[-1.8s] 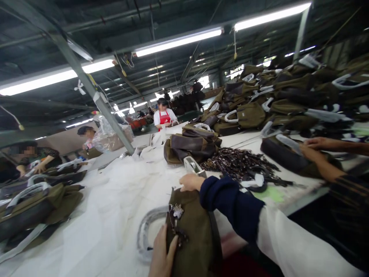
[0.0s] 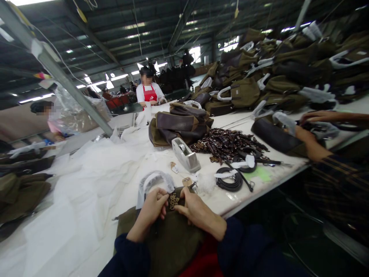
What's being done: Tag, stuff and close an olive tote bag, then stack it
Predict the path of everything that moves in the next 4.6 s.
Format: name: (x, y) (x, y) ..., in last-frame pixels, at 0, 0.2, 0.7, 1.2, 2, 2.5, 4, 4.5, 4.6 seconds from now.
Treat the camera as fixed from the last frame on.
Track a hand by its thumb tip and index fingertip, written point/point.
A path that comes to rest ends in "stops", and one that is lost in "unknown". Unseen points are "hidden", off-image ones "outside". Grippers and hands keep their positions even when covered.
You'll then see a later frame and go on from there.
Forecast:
leopard-print bag charm: (173, 202) (173, 201) (179, 198) (175, 199) (170, 205) (179, 192) (172, 216) stops
left hand: (170, 194)/(168, 198) (171, 194)/(169, 201) (169, 193)/(168, 202) (168, 194)/(169, 201) (167, 195)/(168, 202) (166, 193)/(168, 202) (176, 205)/(179, 209) (177, 207)/(178, 208) (173, 202)/(179, 210)
right hand: (175, 208)/(180, 200) (176, 203)/(179, 200) (180, 192)/(184, 192) (176, 206)/(177, 195) (174, 208)/(175, 210) (183, 188)/(186, 195) (179, 202)/(176, 196) (175, 205)/(175, 206) (175, 208)/(175, 209)

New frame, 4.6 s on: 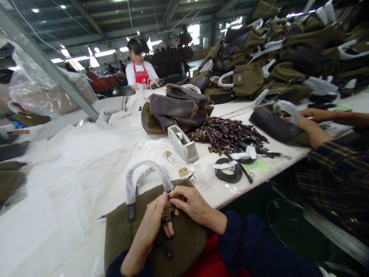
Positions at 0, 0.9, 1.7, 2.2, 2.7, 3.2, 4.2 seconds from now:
leopard-print bag charm: (168, 211) (172, 209) (176, 211) (173, 214) (171, 215) (171, 215) (171, 210)
thin plastic tag loop: hidden hidden hidden hidden hidden (212, 183) (233, 188)
left hand: (170, 196)/(176, 204) (169, 199)/(169, 199) (172, 203)/(172, 198) (176, 198)/(174, 201) (174, 201)/(172, 203) (175, 202)/(174, 203) (175, 198)/(165, 189)
right hand: (172, 201)/(172, 203) (174, 199)/(176, 198) (173, 200)/(175, 201) (177, 206)/(173, 203) (215, 181)/(215, 182) (215, 183)/(216, 187) (234, 197)/(241, 203)

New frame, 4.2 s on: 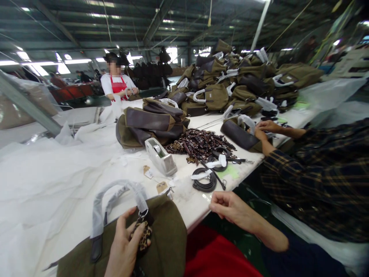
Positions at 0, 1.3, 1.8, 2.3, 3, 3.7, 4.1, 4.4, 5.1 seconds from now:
leopard-print bag charm: (144, 235) (143, 237) (142, 238) (141, 243) (139, 242) (139, 241) (144, 239) (146, 235) (152, 227)
thin plastic tag loop: (206, 199) (168, 237) (169, 241) (161, 247) (147, 259) (165, 253) (172, 252) (175, 247) (187, 236)
left hand: (148, 220)/(138, 211) (145, 222)/(151, 220) (145, 221)/(151, 221) (145, 226)/(148, 226) (143, 232)/(136, 226) (144, 231)/(139, 222) (135, 225)/(139, 221) (136, 224)/(139, 221) (142, 223)/(139, 221)
right hand: (207, 207)/(214, 212) (175, 246)/(183, 245) (177, 249)/(185, 247) (155, 219)/(157, 218) (156, 204)/(156, 210) (152, 221)/(156, 222) (150, 221)/(152, 222) (152, 219)/(154, 221) (148, 218)/(150, 219)

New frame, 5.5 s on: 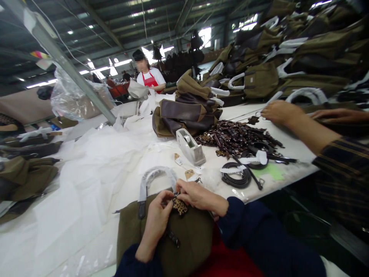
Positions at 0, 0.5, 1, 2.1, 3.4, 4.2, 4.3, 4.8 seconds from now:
leopard-print bag charm: (180, 206) (179, 205) (181, 206) (185, 211) (171, 213) (168, 229) (168, 230) (174, 209)
thin plastic tag loop: (211, 215) (208, 212) (173, 196) (175, 199) (174, 198) hidden hidden hidden
left hand: (173, 200)/(176, 199) (175, 197)/(176, 198) (171, 197)/(171, 200) (175, 201)/(174, 201) (174, 199)/(174, 202) (174, 201)/(175, 199) (173, 200)/(176, 201) (163, 205)/(165, 210)
right hand: (179, 198)/(177, 194) (179, 198)/(177, 194) (176, 196)/(176, 199) (179, 201)/(183, 204) (177, 202)/(179, 204) (179, 198)/(178, 200) stops

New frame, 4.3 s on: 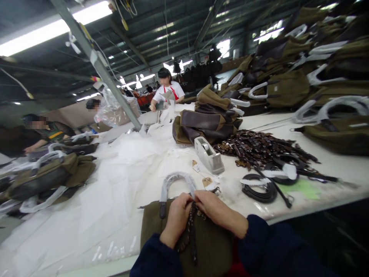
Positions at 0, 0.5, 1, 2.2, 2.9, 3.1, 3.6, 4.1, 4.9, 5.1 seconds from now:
leopard-print bag charm: (187, 232) (194, 212) (197, 214) (208, 213) (210, 213) (210, 213) (206, 212) (210, 215) (208, 208) (208, 211)
left hand: (192, 204)/(195, 205) (185, 205)/(186, 210) (191, 204)/(193, 202) (192, 194)/(194, 194) (193, 192)/(195, 190) (194, 192)/(195, 190) (192, 194)/(192, 192) (192, 195)/(192, 194) (185, 192)/(186, 196) (190, 192)/(193, 196)
right hand: (197, 203)/(196, 205) (195, 197)/(197, 202) (195, 197)/(199, 202) (202, 196)/(203, 197) (199, 190)/(200, 192) (198, 190)/(199, 192) (196, 188)/(197, 191) (197, 189)/(196, 190) (210, 192)/(207, 192) (202, 195)/(206, 198)

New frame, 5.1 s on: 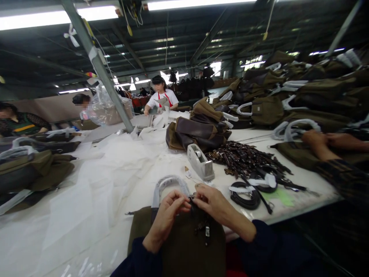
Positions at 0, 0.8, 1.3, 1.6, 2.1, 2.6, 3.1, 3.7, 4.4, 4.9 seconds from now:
leopard-print bag charm: (201, 217) (201, 218) (200, 217) (201, 219) (201, 220) (201, 212) (200, 207) (200, 215) (186, 211) (188, 216)
left hand: (184, 197)/(186, 201) (183, 198)/(184, 198) (187, 199)/(189, 201) (188, 201)/(189, 204) (188, 201)/(188, 206) (189, 200)/(190, 204) (206, 211)/(199, 212) (196, 205)/(191, 208) (186, 199)/(182, 206) (189, 204)/(188, 211)
right hand: (195, 200)/(199, 204) (193, 199)/(189, 198) (191, 197)/(190, 199) (191, 197)/(189, 200) (189, 199)/(189, 204) (199, 192)/(196, 189) (195, 194)/(197, 196) (194, 196)/(197, 202) (194, 214)/(187, 211) (189, 221)/(188, 214)

